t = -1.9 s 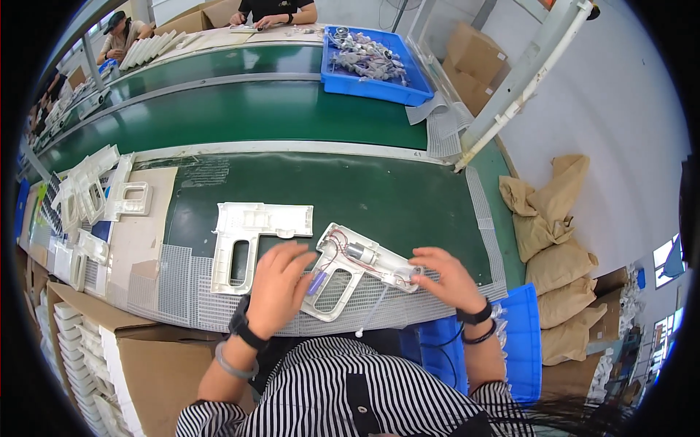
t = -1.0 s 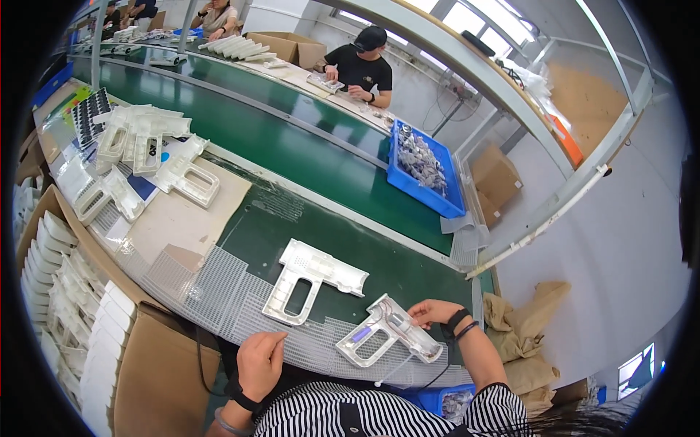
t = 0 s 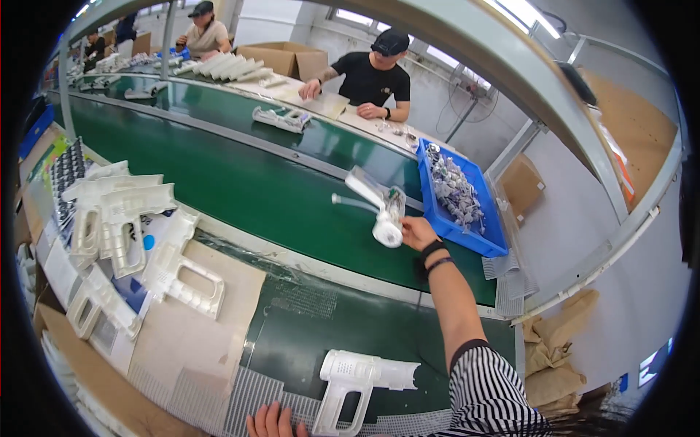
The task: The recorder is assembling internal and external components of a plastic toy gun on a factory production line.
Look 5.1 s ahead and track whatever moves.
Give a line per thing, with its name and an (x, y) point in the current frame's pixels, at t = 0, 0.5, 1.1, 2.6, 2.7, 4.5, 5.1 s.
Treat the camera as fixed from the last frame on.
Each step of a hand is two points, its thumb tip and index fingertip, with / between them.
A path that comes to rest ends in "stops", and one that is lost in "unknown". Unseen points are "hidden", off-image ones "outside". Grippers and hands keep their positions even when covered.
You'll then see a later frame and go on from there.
white toy gun shell with motor and wiring installed: (385, 208) (402, 185) (374, 166) (318, 146) stops
empty white toy gun half shell: (358, 374) (358, 374) (358, 374) (419, 386) (415, 387) (387, 392) (415, 389)
left hand: (298, 413)/(285, 401) (301, 381)/(290, 368) (301, 383)/(293, 372) unknown
right hand: (405, 221)/(400, 221) (408, 194)/(408, 193) (380, 169)/(380, 170) (455, 386)/(445, 380) (454, 386)/(443, 380) unknown

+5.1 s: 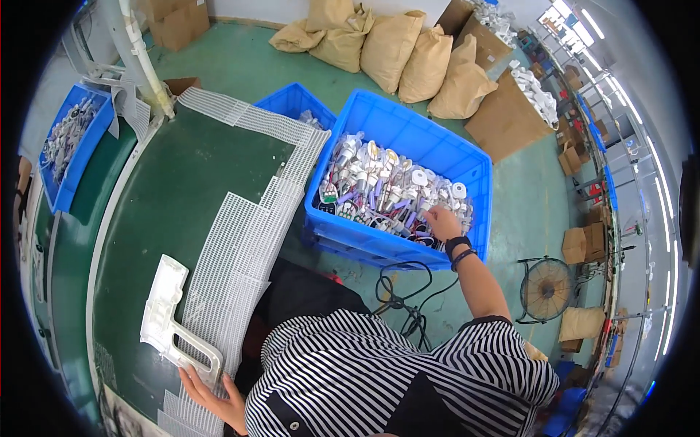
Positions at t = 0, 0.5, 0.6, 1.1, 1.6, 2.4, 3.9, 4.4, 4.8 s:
empty white toy gun half shell: (163, 311) (166, 315) (167, 317) (170, 311) (170, 312) (176, 303) (164, 321) stops
wired motor, battery and control panel assembly: hidden (365, 201) (358, 199) (374, 188) (405, 127) (315, 62) (104, 360) (102, 390) (113, 410)
left hand: (222, 373)/(188, 365) (211, 383)/(186, 374) (214, 383)/(191, 378) (217, 386)/(196, 375) (220, 389)/(209, 378) (220, 383)/(204, 375) (149, 404)/(142, 393) (152, 434)/(144, 428) (125, 426)/(106, 415)
right hand: (429, 211)/(433, 216) (366, 206)/(365, 201) (360, 207)/(357, 204) (373, 195)/(377, 191) (423, 114)/(416, 109) (325, 27)/(307, 34) (85, 348)/(87, 346) (68, 355)/(73, 357) (105, 397)/(108, 398)

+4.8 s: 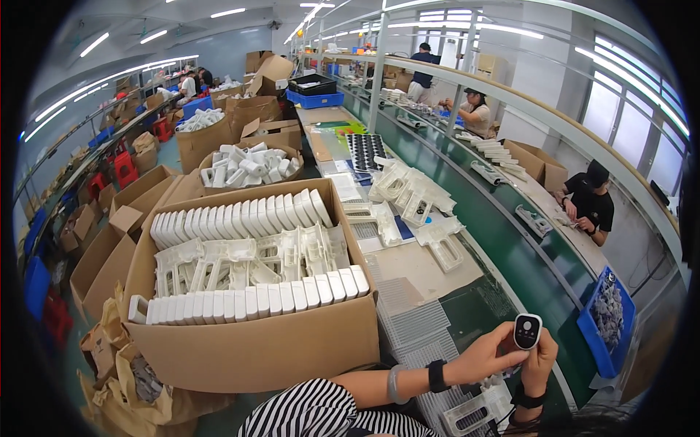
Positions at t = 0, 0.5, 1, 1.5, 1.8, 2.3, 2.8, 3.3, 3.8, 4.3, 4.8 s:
wired motor, battery and control panel assembly: (523, 339) (512, 344) (521, 345) (498, 347) (499, 341) (511, 340) (507, 332) (518, 303) (518, 340) (526, 352) (502, 349)
left hand: (523, 356)/(526, 324) (518, 342)/(514, 331) (527, 350)/(530, 322) (521, 333)/(512, 342) (516, 322)/(516, 327) (536, 329)/(533, 336) (517, 322)/(514, 325) (515, 283)/(521, 290) (541, 315)/(542, 322) (554, 347)/(552, 351) (552, 330)/(553, 327)
right hand: (528, 337)/(524, 336) (519, 348)/(526, 344) (525, 347)/(521, 347) (501, 353)/(504, 347) (474, 378)/(474, 365) (491, 364)/(499, 345) (504, 355)/(515, 345) (527, 322)/(536, 321) (507, 369)/(535, 334) (535, 364)/(560, 335) (480, 387)/(479, 370)

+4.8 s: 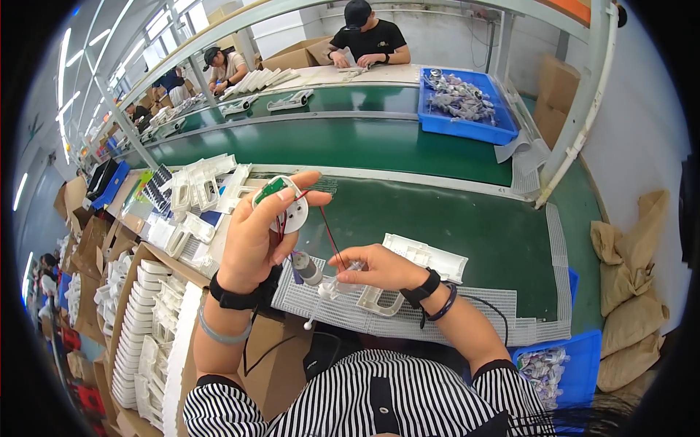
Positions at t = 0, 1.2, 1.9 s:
wired motor, battery and control panel assembly: (297, 240) (296, 242) (314, 257)
left hand: (286, 192)/(312, 180) (258, 218)/(279, 209) (323, 228)/(338, 222)
right hand: (339, 278)/(332, 262) (381, 243)/(385, 249) (322, 311)/(309, 268)

